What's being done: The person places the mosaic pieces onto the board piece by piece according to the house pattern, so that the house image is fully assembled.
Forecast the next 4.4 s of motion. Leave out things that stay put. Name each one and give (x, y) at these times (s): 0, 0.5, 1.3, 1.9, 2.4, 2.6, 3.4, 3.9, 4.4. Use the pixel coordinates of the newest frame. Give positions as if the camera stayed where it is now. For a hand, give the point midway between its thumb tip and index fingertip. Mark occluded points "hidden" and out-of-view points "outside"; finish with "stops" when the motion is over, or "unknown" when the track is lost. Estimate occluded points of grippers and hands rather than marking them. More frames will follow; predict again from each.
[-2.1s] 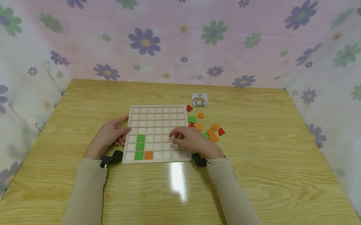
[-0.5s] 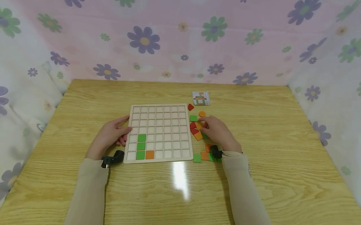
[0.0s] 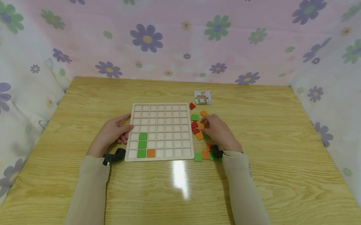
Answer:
orange square tile: (201, 126) (200, 126) (194, 126) (183, 132) (174, 138) (171, 141) (164, 147) (159, 150) (159, 151)
right hand: (204, 128) (204, 128) (196, 127) (184, 131) (175, 138) (174, 140) (165, 147) (160, 150) (161, 151)

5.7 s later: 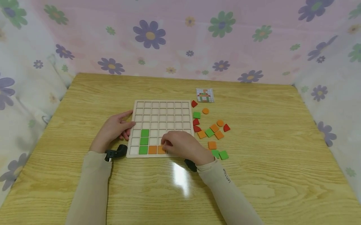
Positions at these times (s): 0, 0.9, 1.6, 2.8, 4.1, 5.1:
green square tile: (209, 133) (209, 133) (209, 133) (208, 132) (209, 121) (198, 123)
right hand: (167, 147) (188, 131) (202, 127) (211, 133) (211, 118) (200, 122)

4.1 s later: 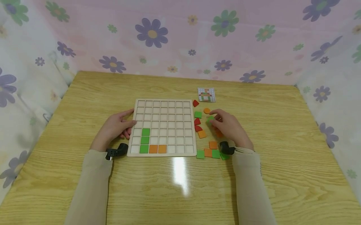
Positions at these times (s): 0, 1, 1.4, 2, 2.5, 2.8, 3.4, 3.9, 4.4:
green square tile: (210, 121) (199, 123) (191, 128) (177, 140) (174, 144) (172, 146) stops
right hand: (212, 118) (201, 122) (194, 126) (180, 139) (175, 145) (173, 147) (172, 147) (173, 148) (175, 141)

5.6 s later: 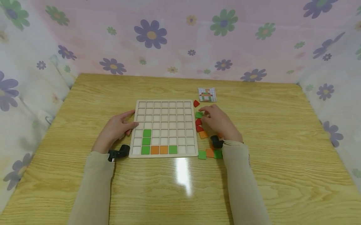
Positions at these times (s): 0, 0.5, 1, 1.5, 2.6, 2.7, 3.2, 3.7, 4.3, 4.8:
green square tile: (199, 115) (199, 115) (199, 116) (199, 115) (177, 130) (176, 132) (174, 136) (173, 139) stops
right hand: (203, 115) (200, 115) (201, 117) (200, 115) (180, 130) (178, 131) (176, 135) (175, 136) stops

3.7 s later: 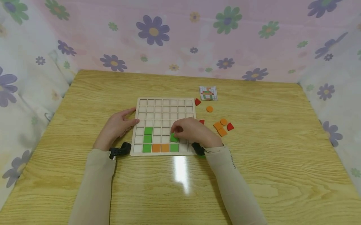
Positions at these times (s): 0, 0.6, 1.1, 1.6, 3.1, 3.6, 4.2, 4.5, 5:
green square tile: (204, 154) (204, 154) (204, 154) (204, 154) (204, 154) (203, 152) (203, 151) (203, 149) (202, 143)
right hand: (177, 135) (177, 137) (176, 136) (175, 129) (200, 147) (204, 154) (206, 153) (205, 150) (205, 145)

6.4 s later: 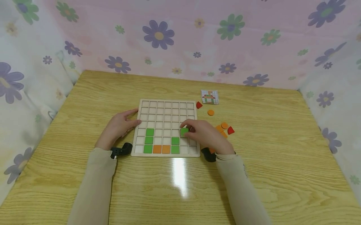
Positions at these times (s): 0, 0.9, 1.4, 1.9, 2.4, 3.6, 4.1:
green square tile: (184, 133) (178, 130) (176, 131) stops
right hand: (185, 132) (179, 129) (178, 129) (177, 130) (177, 132) (177, 135) (184, 138)

